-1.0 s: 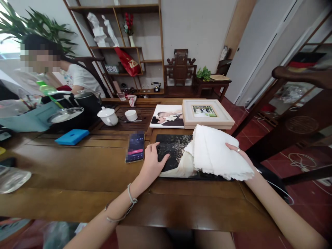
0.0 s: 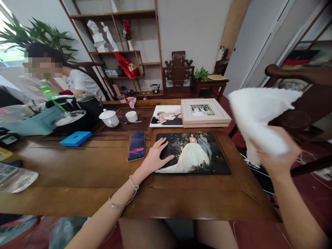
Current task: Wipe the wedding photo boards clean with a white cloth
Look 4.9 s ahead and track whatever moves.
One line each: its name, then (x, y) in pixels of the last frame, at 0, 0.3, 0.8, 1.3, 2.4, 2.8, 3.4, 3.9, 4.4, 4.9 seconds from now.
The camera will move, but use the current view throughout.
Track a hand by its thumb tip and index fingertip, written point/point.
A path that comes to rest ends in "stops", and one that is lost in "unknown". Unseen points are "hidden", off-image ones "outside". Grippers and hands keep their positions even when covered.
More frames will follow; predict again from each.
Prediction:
white cloth: (258, 118) (213, 146) (216, 164) (207, 140) (209, 161) (201, 150) (194, 149) (190, 157) (212, 163) (185, 165)
left hand: (173, 156)/(170, 142) (174, 156)/(171, 143) (173, 156)/(170, 143) (173, 156)/(171, 143) (173, 157)/(170, 143) (172, 155)/(170, 143) (163, 148)/(168, 142) (160, 146)/(167, 141) (170, 153)/(169, 144) (165, 149)/(171, 146)
right hand: (246, 142)/(252, 128) (217, 158)/(203, 146) (225, 183)/(200, 162) (211, 155)/(195, 140) (214, 181)/(192, 159) (194, 168)/(184, 148) (183, 166)/(178, 146) (173, 168)/(173, 148) (208, 177)/(195, 155) (175, 186)/(167, 161)

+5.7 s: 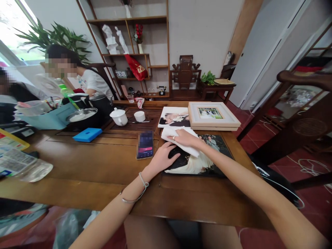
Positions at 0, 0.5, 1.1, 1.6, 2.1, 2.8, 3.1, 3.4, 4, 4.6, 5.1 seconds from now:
white cloth: (181, 138) (208, 149) (219, 145) (217, 143) (211, 166) (223, 168) (217, 143) (218, 175) (209, 160) (216, 143) (221, 144)
left hand: (180, 154)/(179, 146) (178, 153)/(178, 145) (179, 153)/(178, 145) (179, 153)/(179, 145) (179, 152)/(179, 145) (179, 152)/(180, 144) (179, 152)/(179, 144) (180, 152)/(180, 144) (179, 152)/(179, 144) (177, 150)/(179, 145) (174, 148)/(179, 145)
right hand: (169, 136)/(173, 138) (203, 167)/(191, 149) (210, 157)/(203, 141) (211, 156)/(202, 140) (210, 188)/(193, 163) (229, 191)/(204, 165) (217, 158)/(201, 141) (230, 199)/(201, 174) (213, 183)/(192, 159) (211, 159)/(199, 140) (216, 158)/(204, 139)

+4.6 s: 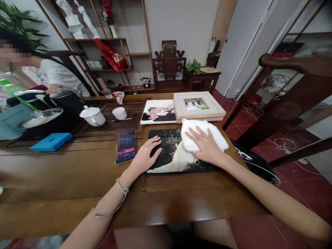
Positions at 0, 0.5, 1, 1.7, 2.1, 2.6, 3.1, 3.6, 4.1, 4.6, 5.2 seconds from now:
white cloth: (202, 136) (207, 137) (181, 159) (172, 171) (204, 153) (164, 136) (185, 159) (191, 138) (195, 140) (189, 168) (215, 153)
left hand: (161, 149)/(163, 143) (157, 147)/(163, 143) (156, 147)/(163, 143) (153, 144)/(160, 139) (165, 153)/(162, 141) (165, 153)/(166, 145) (160, 149)/(165, 141) stops
right hand: (198, 153)/(184, 135) (202, 151)/(190, 134) (186, 181)/(163, 159) (155, 190)/(152, 162) (194, 163)/(185, 145) (153, 138)/(153, 132) (180, 181)/(167, 156) (185, 151)/(177, 134) (195, 156)/(181, 139) (197, 191)/(172, 167) (209, 169)/(195, 147)

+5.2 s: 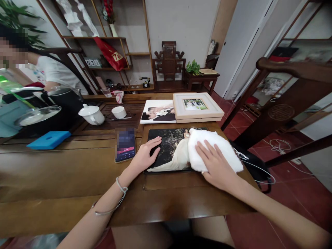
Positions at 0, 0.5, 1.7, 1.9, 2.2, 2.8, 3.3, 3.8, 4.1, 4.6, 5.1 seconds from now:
white cloth: (214, 151) (174, 165) (205, 137) (210, 145) (198, 157) (189, 165) (199, 146) (193, 141) (180, 174) (174, 135) (194, 131)
right hand: (207, 167)/(195, 146) (155, 179)/(154, 160) (204, 152)/(190, 136) (210, 164)/(193, 144) (205, 177)/(183, 156) (195, 188)/(173, 164) (198, 166)/(184, 145) (188, 156)/(177, 140) (170, 198)/(161, 169) (164, 132)/(165, 133) (190, 139)/(182, 128)

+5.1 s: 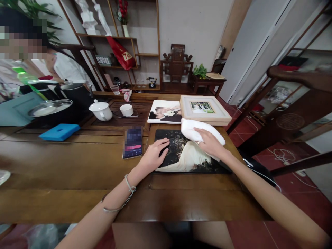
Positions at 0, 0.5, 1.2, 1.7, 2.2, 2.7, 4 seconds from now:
white cloth: (201, 134) (181, 175) (193, 160) (221, 142) (198, 162) (216, 140) (196, 163)
right hand: (196, 141)/(189, 130) (165, 187)/(162, 165) (196, 183)/(178, 160) (212, 150)/(205, 136) (196, 184)/(180, 160) (207, 151)/(200, 135) (185, 180)/(178, 157)

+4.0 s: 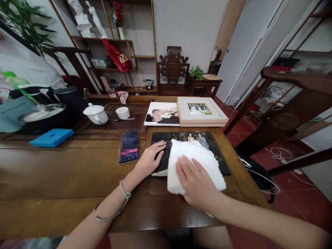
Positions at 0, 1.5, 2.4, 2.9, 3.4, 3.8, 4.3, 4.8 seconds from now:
white cloth: (194, 167) (196, 143) (194, 150) (185, 174) (182, 168) (192, 174) (186, 144) (201, 148)
right hand: (183, 184)/(176, 161) (190, 149)/(183, 138) (185, 156)/(179, 144) (174, 195)/(165, 169) (162, 175)/(165, 158) (186, 191)/(174, 168) (182, 159)/(170, 144) (202, 161)/(185, 145)

